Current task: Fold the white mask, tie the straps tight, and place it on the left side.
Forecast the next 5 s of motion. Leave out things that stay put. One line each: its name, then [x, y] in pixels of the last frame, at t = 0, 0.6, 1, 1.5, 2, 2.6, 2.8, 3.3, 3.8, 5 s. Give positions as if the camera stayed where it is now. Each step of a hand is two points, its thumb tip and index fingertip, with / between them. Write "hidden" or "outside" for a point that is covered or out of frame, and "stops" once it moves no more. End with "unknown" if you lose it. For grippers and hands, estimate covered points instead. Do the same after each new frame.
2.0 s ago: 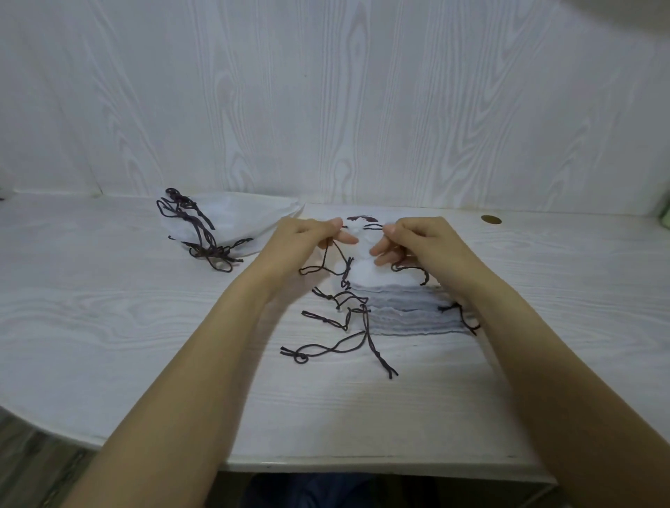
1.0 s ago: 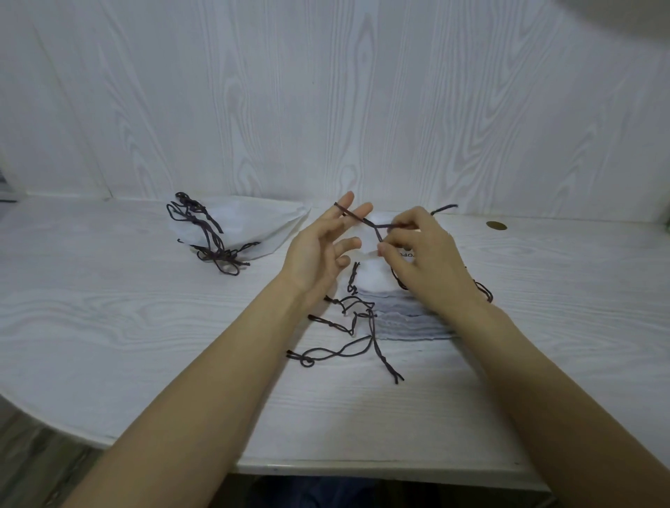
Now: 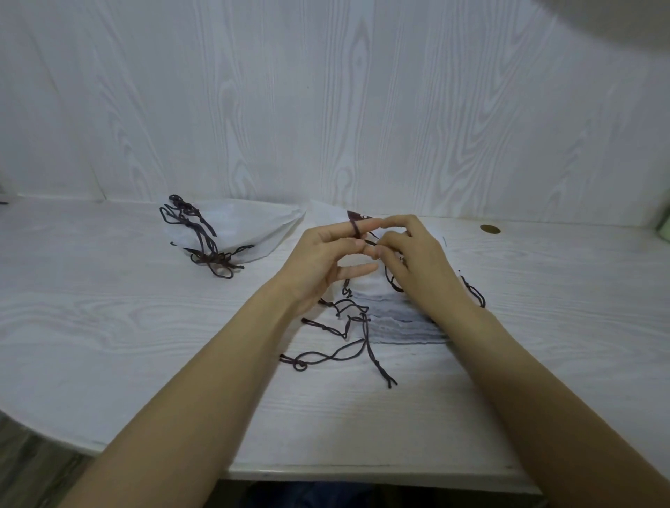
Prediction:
white drawstring pouch (mask) with brown cords: [366, 249] [369, 251] [368, 246] [357, 240] [361, 245] [368, 246] [377, 245] [380, 254] [380, 258] [375, 257]
left hand: [361, 247]/[379, 223] [369, 246]/[385, 218] [351, 239]/[347, 242] [309, 206]/[309, 219] [306, 214]/[307, 219] [341, 207]/[354, 218] [355, 228]/[370, 219] [366, 237]/[384, 213] [375, 247]/[399, 225] [355, 233]/[367, 227]
right hand: [378, 244]/[375, 254] [386, 241]/[372, 239] [399, 233]/[393, 245] [395, 231]/[391, 247] [396, 235]/[394, 248] [395, 220]/[389, 228] [410, 214]/[398, 216] [393, 223]/[382, 214] [383, 236]/[374, 239] [382, 237]/[379, 232]

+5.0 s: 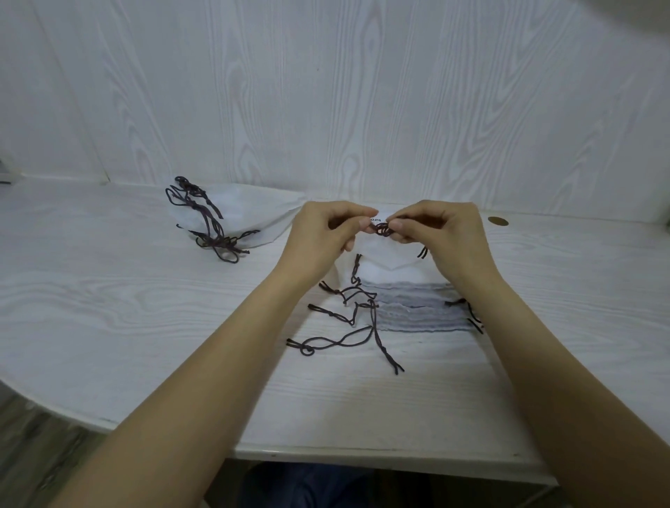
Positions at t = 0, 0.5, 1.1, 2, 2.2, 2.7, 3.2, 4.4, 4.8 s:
white drawstring pouch (mask) with brown cords: [384, 244] [388, 245] [387, 244] [382, 245] [384, 246] [382, 240] [375, 238] [324, 143] [223, 169]
left hand: [365, 219]/[377, 213] [378, 227]/[382, 234] [372, 220]/[378, 231] [375, 217]/[376, 195] [377, 221]/[389, 223] [346, 216]/[346, 227] [322, 220]/[330, 224] [284, 157]/[309, 121] [187, 165]/[196, 121]
right hand: [392, 224]/[389, 219] [398, 213]/[390, 213] [398, 214]/[390, 214] [392, 213]/[398, 221] [391, 212]/[397, 219] [407, 213]/[406, 219] [417, 216]/[419, 223] [354, 182]/[374, 146] [268, 186]/[280, 142]

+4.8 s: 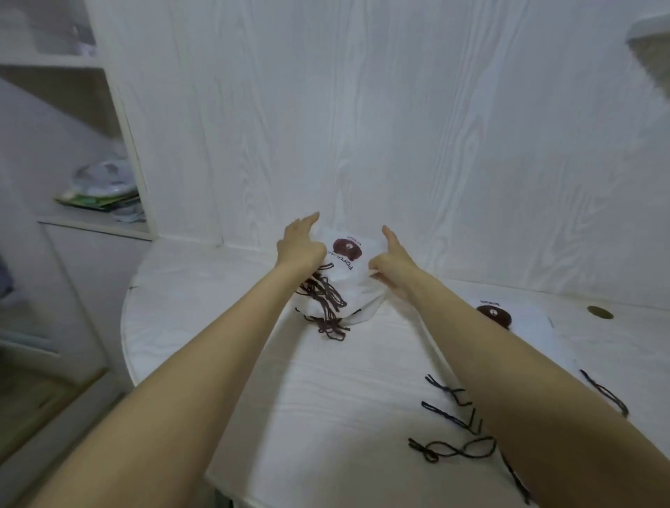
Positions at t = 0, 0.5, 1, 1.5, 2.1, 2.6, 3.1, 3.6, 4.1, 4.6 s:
white drawstring pouch (mask) with brown cords: [345, 262] [337, 283] [385, 304] stops
white drawstring pouch (mask) with brown cords: [518, 337] [518, 337] [518, 337] [518, 337] [509, 333] [504, 335] [504, 333] [497, 342] [505, 339] [498, 345]
left hand: [309, 252]/[317, 212] [309, 282]/[307, 293] [381, 268]/[397, 261] [497, 383]/[487, 378] [469, 316]/[464, 310] [457, 318]/[447, 319] [436, 304]/[446, 316] [439, 294]/[436, 309] [485, 335]/[454, 322] [472, 334]/[443, 335]
right hand: [371, 269]/[381, 227] [361, 290]/[371, 282] [415, 274]/[407, 269] [516, 369]/[509, 363] [547, 315]/[539, 317] [556, 318]/[547, 315] [575, 322]/[563, 323] [562, 312]/[551, 324] [597, 310]/[581, 311] [532, 333]/[531, 331]

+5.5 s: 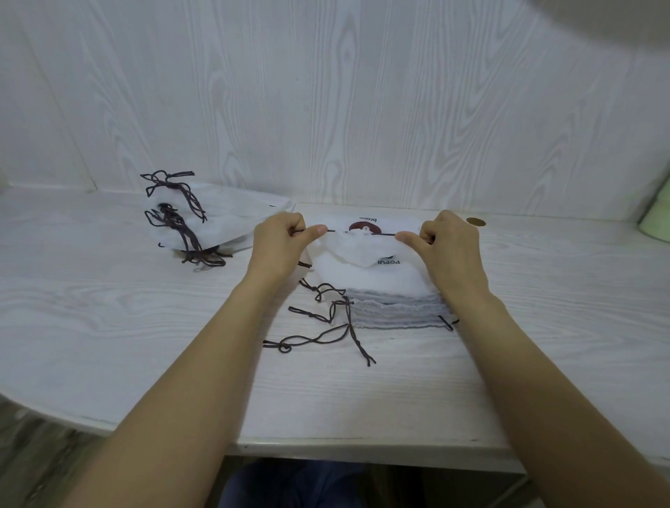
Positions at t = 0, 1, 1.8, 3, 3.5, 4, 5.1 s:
left hand: [323, 222]/[293, 238] [344, 215]/[354, 240] [373, 259]/[386, 215] [366, 241]/[367, 246] [368, 244]/[362, 245] [374, 249]/[371, 247] [372, 239]/[351, 224]
right hand: [400, 231]/[432, 252] [380, 228]/[395, 256] [371, 235]/[362, 245] [369, 250]/[370, 256] [376, 238]/[372, 234] [383, 230]/[374, 227] [382, 229]/[374, 225]

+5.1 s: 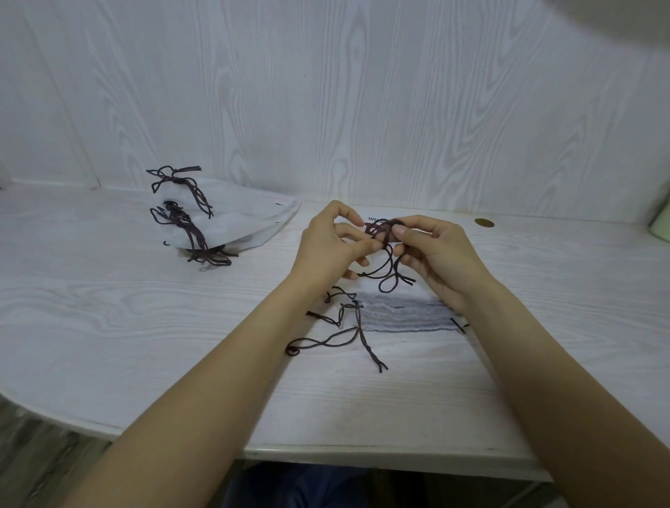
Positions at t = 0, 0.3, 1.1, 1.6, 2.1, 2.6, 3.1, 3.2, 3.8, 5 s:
white drawstring pouch (mask) with brown cords: [379, 251] [376, 248] [377, 248] [379, 244] [381, 237] [378, 234] [384, 247] stops
left hand: [383, 240]/[362, 223] [368, 226]/[355, 218] [370, 234]/[367, 234] [347, 222]/[350, 236] [327, 229]/[325, 237] [315, 211]/[312, 221] [347, 203]/[351, 220] [352, 209]/[363, 217] [366, 230]/[390, 200] [391, 230]/[398, 223]
right hand: [393, 230]/[385, 225] [398, 230]/[394, 228] [394, 234]/[385, 234] [412, 221]/[404, 228] [426, 225]/[423, 229] [420, 222]/[418, 228] [415, 230]/[435, 235] [414, 223]/[424, 226] [402, 226]/[395, 211] [398, 226]/[390, 230]

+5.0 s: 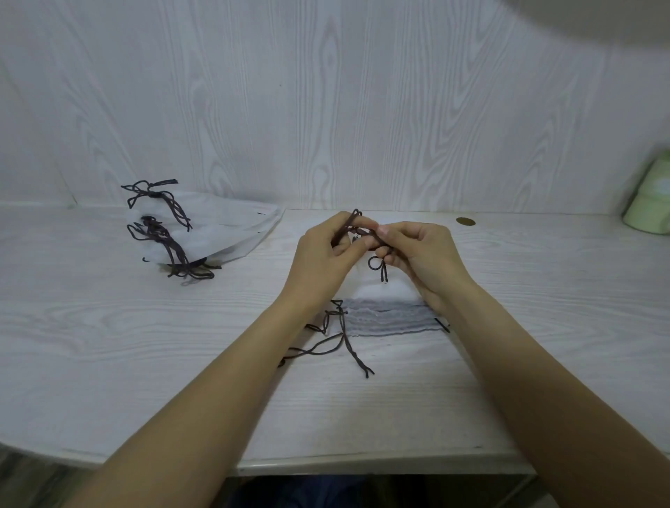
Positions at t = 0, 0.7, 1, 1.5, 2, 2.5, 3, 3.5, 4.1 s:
left hand: [370, 234]/[377, 227] [348, 217]/[364, 217] [365, 238]/[394, 214] [361, 239]/[390, 220] [371, 249]/[373, 244] [365, 236]/[353, 233] [359, 234]/[363, 239] [355, 231]/[355, 240] [348, 234]/[374, 234]
right hand: [378, 230]/[370, 234] [372, 238]/[366, 236] [376, 237]/[369, 236] [362, 239]/[357, 246] [368, 248]/[363, 256] [379, 225]/[368, 229] [375, 228]/[365, 231] [365, 241]/[361, 235] [373, 234]/[374, 237]

